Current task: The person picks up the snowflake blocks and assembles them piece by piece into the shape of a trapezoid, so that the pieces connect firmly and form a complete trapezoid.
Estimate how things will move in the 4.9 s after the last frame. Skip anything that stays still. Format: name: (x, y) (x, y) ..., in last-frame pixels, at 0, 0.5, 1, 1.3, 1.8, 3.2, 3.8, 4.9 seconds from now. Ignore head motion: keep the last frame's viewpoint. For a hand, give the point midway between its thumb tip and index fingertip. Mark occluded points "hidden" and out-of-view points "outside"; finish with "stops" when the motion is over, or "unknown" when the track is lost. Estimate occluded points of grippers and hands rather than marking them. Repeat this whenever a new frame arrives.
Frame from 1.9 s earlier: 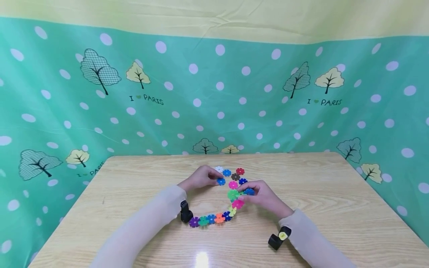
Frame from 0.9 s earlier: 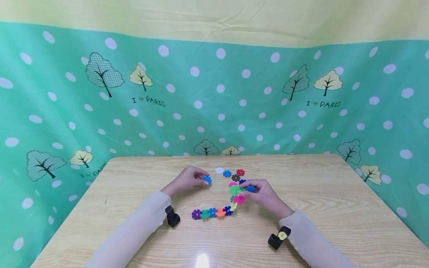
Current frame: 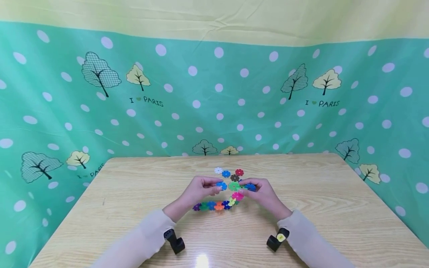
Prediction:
multicolored snowflake block chain: (231, 202) (231, 202) (231, 203) (230, 206) (230, 204) (230, 206) (232, 207) (239, 210)
light blue snowflake block: (223, 185) (225, 188) (225, 189) (226, 190) (226, 191) (226, 193) (228, 194) (236, 196)
left hand: (219, 187) (223, 188) (223, 187) (223, 187) (225, 192) (228, 194) (226, 196) (222, 190)

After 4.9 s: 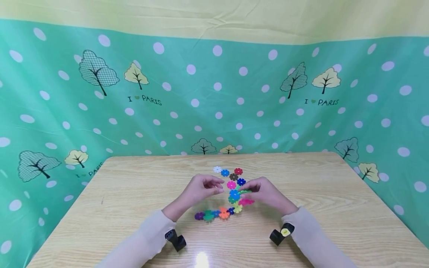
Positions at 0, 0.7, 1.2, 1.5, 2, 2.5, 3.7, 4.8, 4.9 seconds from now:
multicolored snowflake block chain: (238, 209) (252, 207) (253, 207) (252, 206) (247, 203) (244, 203) stops
light blue snowflake block: (235, 195) (246, 193) (248, 194) (247, 193) (244, 189) (241, 188) (238, 189) stops
green snowflake block: (232, 200) (232, 200) (233, 199) (232, 200) (225, 198) (221, 191) (228, 187) stops
left hand: (221, 189) (226, 196) (232, 201) (231, 202) (224, 200) (218, 194) (226, 190) stops
right hand: (236, 194) (250, 192) (252, 193) (251, 192) (247, 189) (245, 189) (242, 189) stops

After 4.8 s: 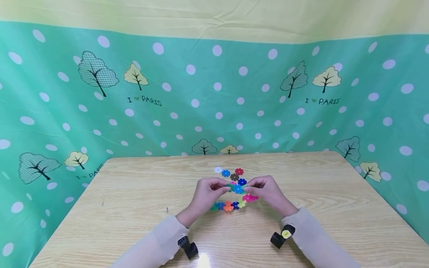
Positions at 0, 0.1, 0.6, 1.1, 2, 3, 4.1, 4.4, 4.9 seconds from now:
multicolored snowflake block chain: (242, 203) (241, 203) (240, 206) (242, 209) (245, 209) (252, 212) (252, 214) (249, 214) (247, 214)
light blue snowflake block: (239, 189) (238, 189) (237, 191) (240, 193) (247, 195) (250, 196) (250, 199) (248, 199) (246, 200)
green snowflake block: (230, 187) (230, 186) (231, 188) (234, 191) (239, 192) (242, 193) (242, 194) (240, 193) (238, 194)
white snowflake block: (218, 170) (218, 170) (218, 170) (218, 170) (218, 170) (219, 171) (219, 182) (224, 191) (227, 194)
left hand: (229, 189) (229, 189) (229, 188) (232, 191) (208, 170) (216, 170) (216, 183) (221, 191) (224, 195)
right hand: (242, 190) (242, 190) (238, 190) (237, 194) (242, 197) (245, 198) (244, 198) (241, 198) (239, 199)

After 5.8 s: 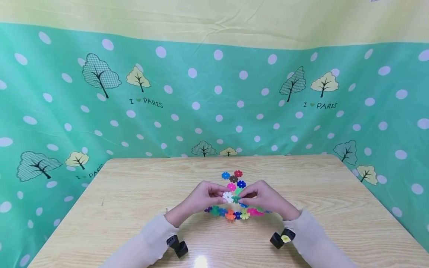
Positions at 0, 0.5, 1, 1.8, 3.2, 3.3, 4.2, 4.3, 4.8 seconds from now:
green snowflake block: (236, 199) (236, 198) (237, 198) (237, 198) (243, 200) stops
white snowflake block: (228, 197) (229, 198) (229, 198) (228, 198) (235, 201) stops
left hand: (226, 197) (226, 199) (227, 200) (226, 199) (217, 177) (218, 176) (223, 174) (223, 175) (218, 178)

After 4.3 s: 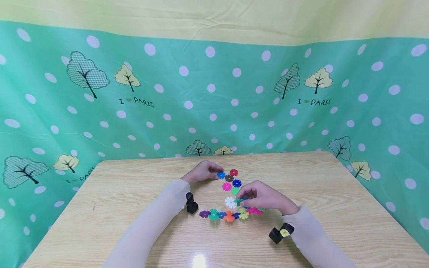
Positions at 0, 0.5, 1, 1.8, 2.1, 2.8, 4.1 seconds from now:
light blue snowflake block: (221, 175) (215, 177) (205, 179) (217, 190) (220, 193) (223, 193) (226, 194)
left hand: (218, 175) (213, 178) (204, 180) (214, 190) (217, 192) (221, 195) (224, 194)
right hand: (236, 205) (232, 206) (228, 205) (227, 198) stops

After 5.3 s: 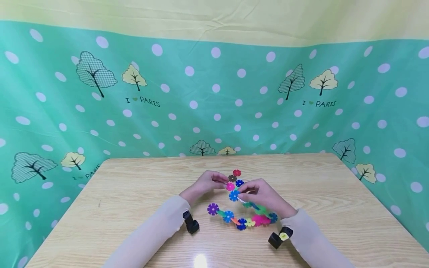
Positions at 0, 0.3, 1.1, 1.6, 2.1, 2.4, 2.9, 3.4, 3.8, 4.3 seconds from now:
multicolored snowflake block chain: (250, 223) (250, 222) (250, 222) (250, 223) (251, 226) (251, 226) (252, 226) (255, 227) stops
pink snowflake block: (231, 187) (231, 187) (227, 190) (218, 191) (222, 188) (225, 189) (226, 190) (227, 192) stops
left hand: (225, 185) (227, 187) (226, 190) (218, 192) (220, 190) (223, 191) (223, 191) (225, 194) stops

